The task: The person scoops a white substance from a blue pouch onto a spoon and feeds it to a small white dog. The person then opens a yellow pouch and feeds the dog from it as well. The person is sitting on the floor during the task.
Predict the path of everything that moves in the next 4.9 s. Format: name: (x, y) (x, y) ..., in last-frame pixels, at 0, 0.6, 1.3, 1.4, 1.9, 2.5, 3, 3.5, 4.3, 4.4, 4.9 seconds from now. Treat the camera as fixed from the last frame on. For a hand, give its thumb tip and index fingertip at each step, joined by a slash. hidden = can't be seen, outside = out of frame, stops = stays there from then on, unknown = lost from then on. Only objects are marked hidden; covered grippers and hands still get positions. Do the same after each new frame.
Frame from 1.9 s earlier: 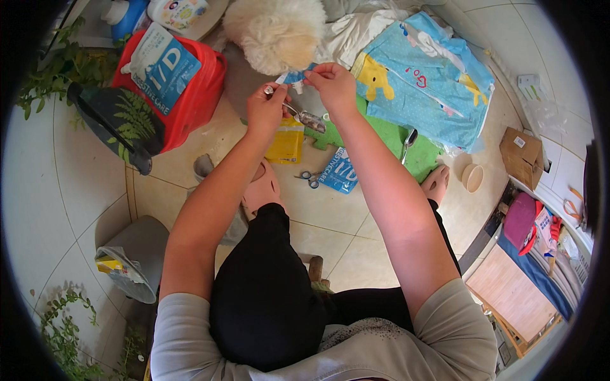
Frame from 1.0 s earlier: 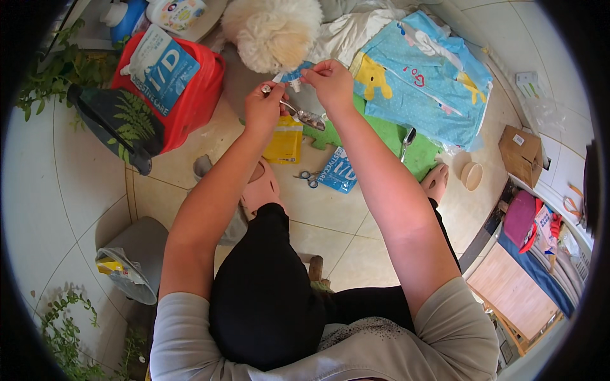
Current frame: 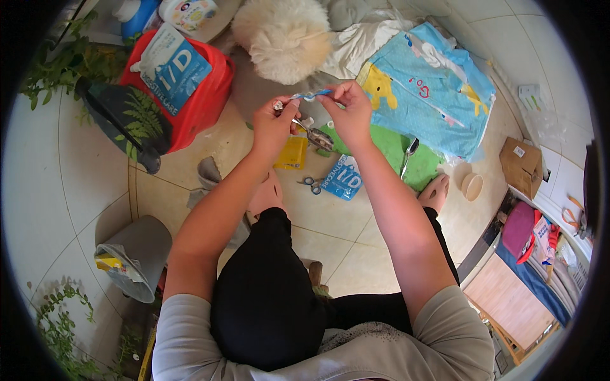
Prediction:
metal scoop spoon: (308, 130) (313, 133) (273, 133) (276, 136) (282, 135) (283, 131) (285, 132) (285, 118) (269, 121) (271, 121) (280, 125)
cut-off blue pouch top with spout: (311, 95) (315, 99) (340, 107) (338, 107) (338, 103) (331, 99) (324, 101) (327, 113) (343, 106) (342, 103) (344, 97)
left hand: (296, 102)/(298, 102) (301, 103)/(306, 100) (226, 153)/(237, 142) (232, 154)/(241, 144) (239, 151)/(245, 140) (242, 140)/(251, 133) (243, 146)/(249, 137) (238, 155)/(246, 143) (206, 119)/(222, 111) (211, 116)/(224, 112) (221, 120)/(234, 117)
right hand: (321, 98)/(338, 97) (330, 105)/(349, 109) (355, 116)/(365, 102) (358, 115)/(361, 104) (356, 116)/(357, 109) (353, 116)/(348, 108) (344, 117)/(339, 105) (329, 115)/(334, 104) (356, 114)/(354, 105) stops

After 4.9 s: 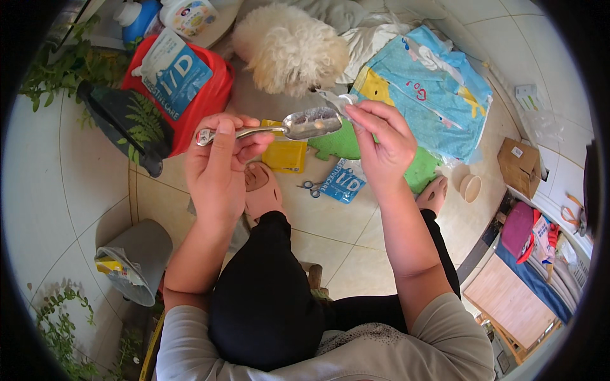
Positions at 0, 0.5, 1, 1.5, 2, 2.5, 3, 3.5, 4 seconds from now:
metal scoop spoon: (279, 130) (279, 127) (263, 113) (276, 124) (283, 133) (291, 130) (255, 133) (255, 130) (269, 123)
cut-off blue pouch top with spout: (341, 101) (337, 100) (340, 113) (342, 124) (337, 134) (345, 149) (349, 140) (354, 117) (352, 115)
left hand: (222, 124)/(235, 122) (224, 128)/(238, 121) (200, 126)/(213, 113) (220, 135)/(232, 124) (236, 139)/(247, 130) (241, 113)/(255, 108) (191, 130)/(204, 120) (191, 139)/(204, 127) (218, 153)/(218, 141)
right hand: (355, 120)/(353, 109) (349, 118)/(344, 110) (347, 120)/(348, 108) (345, 131)/(347, 122) (343, 138)/(345, 128) (347, 150)/(348, 141) (358, 142)/(361, 134) (355, 129)/(376, 129) (352, 123)/(373, 125)

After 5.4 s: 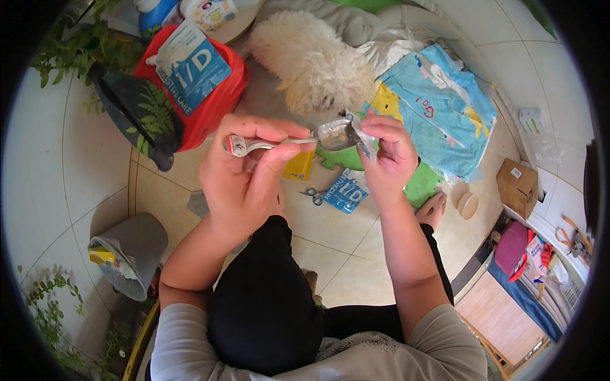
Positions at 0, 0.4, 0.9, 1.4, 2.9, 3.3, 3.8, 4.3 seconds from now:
metal scoop spoon: (309, 140) (316, 146) (324, 144) (293, 130) (297, 132) (276, 122) (266, 124) (273, 138)
cut-off blue pouch top with spout: (363, 137) (371, 134) (375, 124) (372, 130) (369, 136) (370, 139) (369, 135) (354, 118)
left hand: (286, 145)/(275, 131) (297, 159)/(281, 147) (307, 162)/(287, 152) (258, 145)/(242, 133) (260, 151)/(249, 140) (217, 140)/(217, 124) (214, 138)/(213, 122) (227, 147)/(226, 134)
right hand: (356, 137)/(368, 130) (356, 140)/(369, 126) (361, 133)/(377, 118) (356, 131)/(378, 126) (354, 135)/(375, 128) (355, 142)/(373, 131) (359, 139)/(365, 126) (348, 124)/(358, 115)

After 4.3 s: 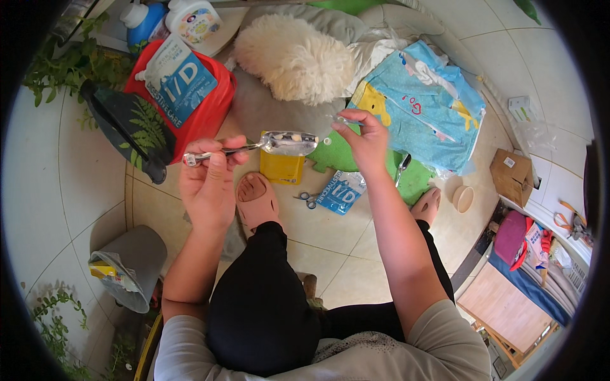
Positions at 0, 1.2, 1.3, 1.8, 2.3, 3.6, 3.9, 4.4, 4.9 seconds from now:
cut-off blue pouch top with spout: (340, 120) (308, 105) (310, 105) (314, 97) (315, 94) (315, 97) stops
right hand: (335, 126)/(344, 117) (313, 107)/(320, 105) (314, 107)/(319, 104) (311, 103)/(316, 100) (309, 102)/(316, 103) (309, 108)/(316, 102) stops

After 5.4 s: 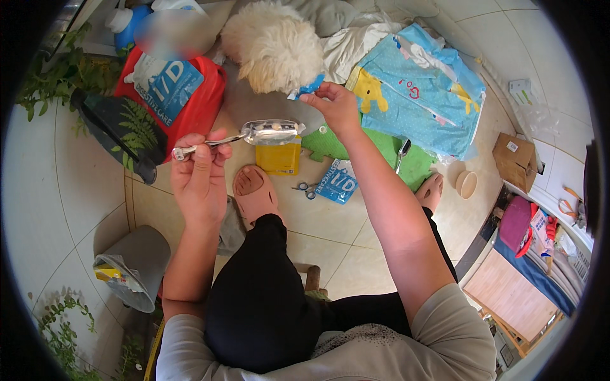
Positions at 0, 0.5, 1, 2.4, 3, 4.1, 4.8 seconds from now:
metal scoop spoon: (242, 136) (240, 140) (248, 153) (252, 157) (250, 159) (181, 267) (265, 151)
cut-off blue pouch top with spout: (308, 88) (314, 89) (322, 92) (368, 97) (369, 106) hidden hidden
left hand: (198, 149)/(199, 135) (198, 151)/(198, 139) (212, 158)/(213, 148) (215, 160)/(216, 150) (215, 162)/(216, 154) (172, 272)/(171, 267) (234, 165)/(241, 156)
right hand: (303, 98)/(309, 93) (309, 99)/(316, 96) (316, 101)/(322, 98) (377, 98)/(366, 104) (381, 104)/(371, 99) (95, 301)/(89, 265) (287, 190)/(279, 188)

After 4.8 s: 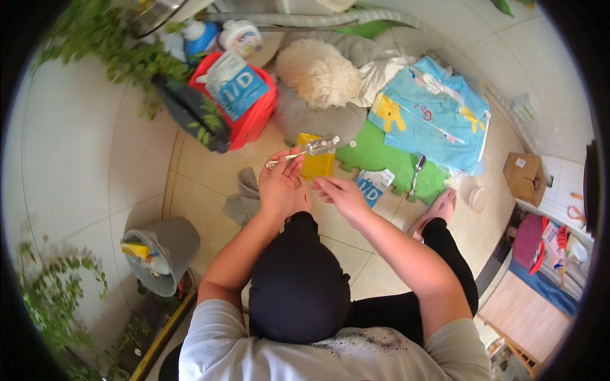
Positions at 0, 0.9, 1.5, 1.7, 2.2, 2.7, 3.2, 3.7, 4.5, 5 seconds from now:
metal scoop spoon: (306, 151) (322, 138) (323, 140) (322, 141) (323, 142) (321, 147) (320, 152) (319, 155) (322, 150) (322, 148)
left hand: (280, 159)/(286, 153) (321, 167)/(325, 170) (322, 165)/(326, 170) (322, 165)/(326, 171) (323, 165)/(326, 171) (321, 164)/(327, 165) (321, 162)/(327, 164) (322, 160)/(327, 163) stops
right hand: (321, 182)/(314, 184) (323, 148)/(317, 154) (324, 146)/(319, 148) (324, 146)/(318, 148) (324, 146)/(318, 149) (322, 153)/(317, 149) (322, 153)/(318, 148) (323, 154)/(317, 151) (325, 149)/(317, 150) (324, 149)/(315, 150)

